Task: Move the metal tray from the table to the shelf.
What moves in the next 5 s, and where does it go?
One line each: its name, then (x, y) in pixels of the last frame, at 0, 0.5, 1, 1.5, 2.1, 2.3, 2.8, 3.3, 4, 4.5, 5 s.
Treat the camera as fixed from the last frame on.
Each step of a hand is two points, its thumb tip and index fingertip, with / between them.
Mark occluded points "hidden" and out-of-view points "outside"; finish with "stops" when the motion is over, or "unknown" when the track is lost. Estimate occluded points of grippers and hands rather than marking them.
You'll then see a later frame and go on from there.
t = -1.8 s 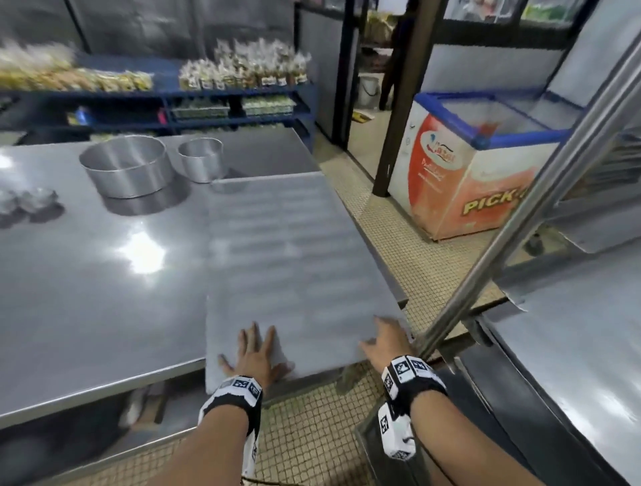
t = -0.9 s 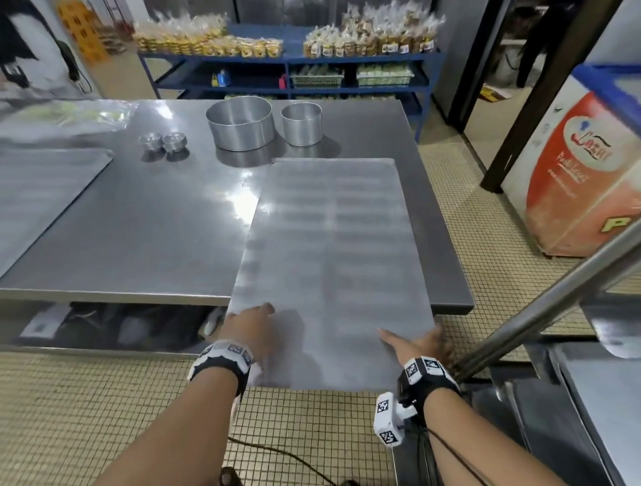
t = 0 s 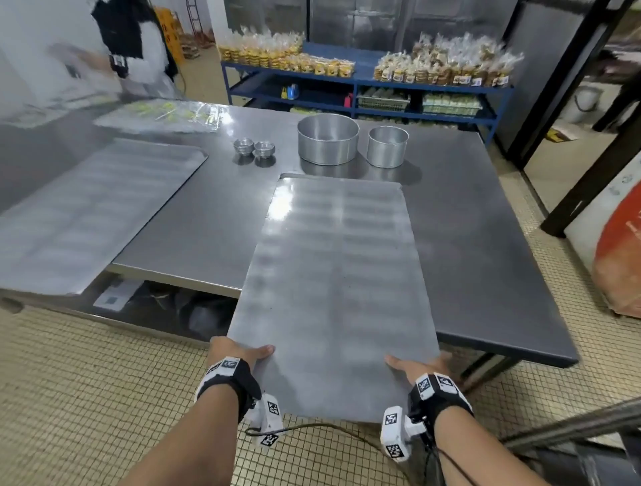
large flat metal tray: (338, 281) (205, 283) (107, 288) (75, 265) (66, 228) (65, 223) (44, 212) (43, 205) (39, 209) (22, 238) (10, 265)
left hand: (275, 346)/(235, 349) (137, 365)/(93, 379) (26, 377)/outside (2, 339)/outside outside outside outside outside outside outside outside
right hand: (377, 360)/(431, 359) (258, 349)/(315, 337) (171, 345)/(233, 327) (132, 307)/(204, 290) (110, 268)/(180, 263) (92, 267)/(163, 267) (50, 259)/(121, 269) (45, 256)/(102, 266) (37, 259)/(98, 270) outside/(91, 311) outside/(70, 342)

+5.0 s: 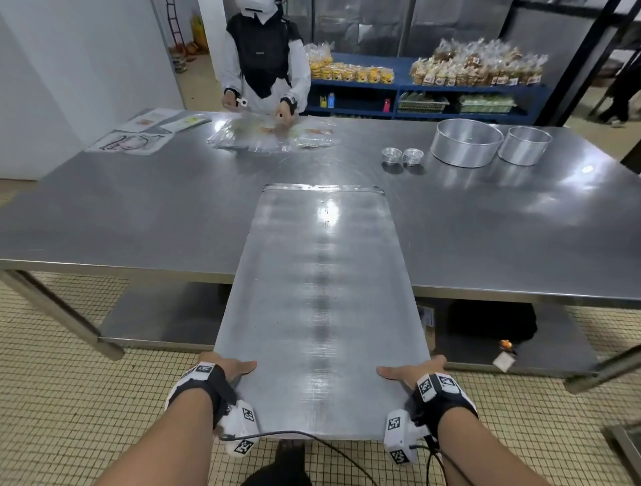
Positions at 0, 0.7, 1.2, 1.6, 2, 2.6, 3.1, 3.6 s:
large flat metal tray: (322, 296) (319, 289) (319, 290) (359, 304) (467, 347) outside outside outside
left hand: (254, 371)/(231, 372) (262, 276)/(246, 293) (268, 278)/(249, 296) (306, 283)/(285, 294) (399, 295)/(366, 296) (590, 337)/(535, 316) outside/(640, 291) outside
right hand: (377, 375)/(425, 364) (370, 283)/(407, 297) unknown

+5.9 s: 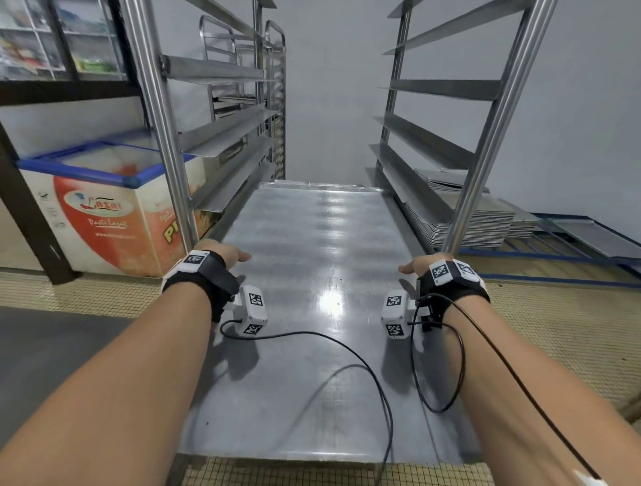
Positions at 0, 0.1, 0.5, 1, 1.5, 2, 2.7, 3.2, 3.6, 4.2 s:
large flat metal tray: (327, 281) (325, 278) (315, 296) (316, 305) (321, 266) (324, 222) (324, 201) stops
right hand: (399, 270)/(417, 269) (395, 266)/(420, 267) (359, 310)/(382, 301) outside/(342, 366) (366, 396)/(357, 353) (358, 305)/(350, 289) (353, 251)/(346, 246) (371, 213)/(390, 214) (455, 191)/(484, 190) (455, 183)/(465, 190)

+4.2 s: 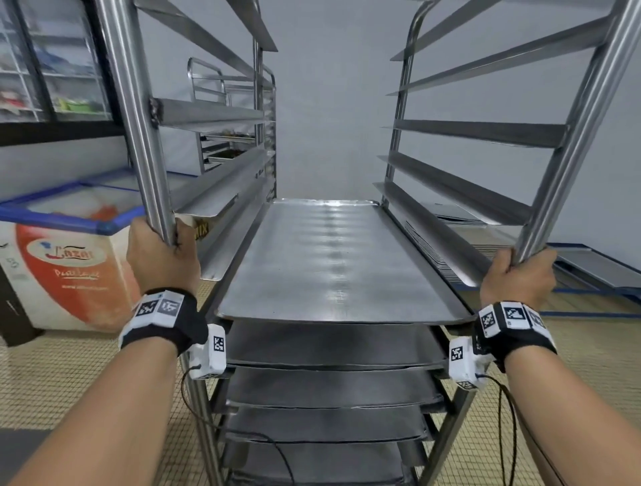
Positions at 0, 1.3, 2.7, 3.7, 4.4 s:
tall steel tray rack: (333, 256) (338, 208) (339, 186) (337, 174) (339, 169)
left hand: (176, 219)/(163, 228) (257, 171)/(248, 172) (290, 154)/(283, 156) (295, 147)/(291, 148) (302, 143)/(298, 144)
right hand: (517, 250)/(529, 258) (432, 192)/(439, 194) (401, 166)/(406, 167) (387, 157)/(390, 158) (383, 153)/(385, 153)

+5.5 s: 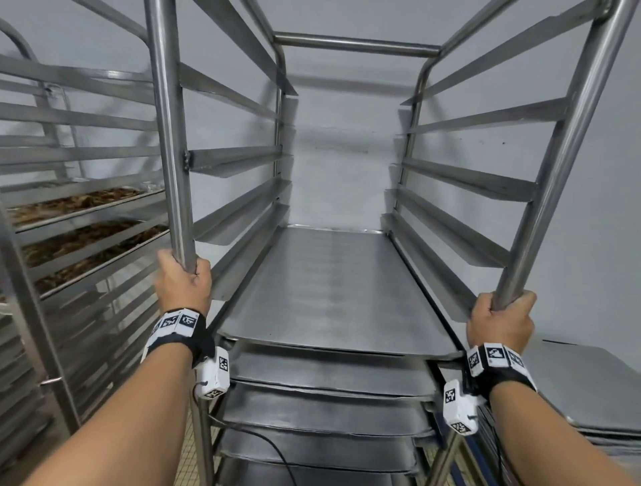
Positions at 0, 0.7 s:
left hand: (194, 260)/(179, 263) (209, 264)/(183, 258)

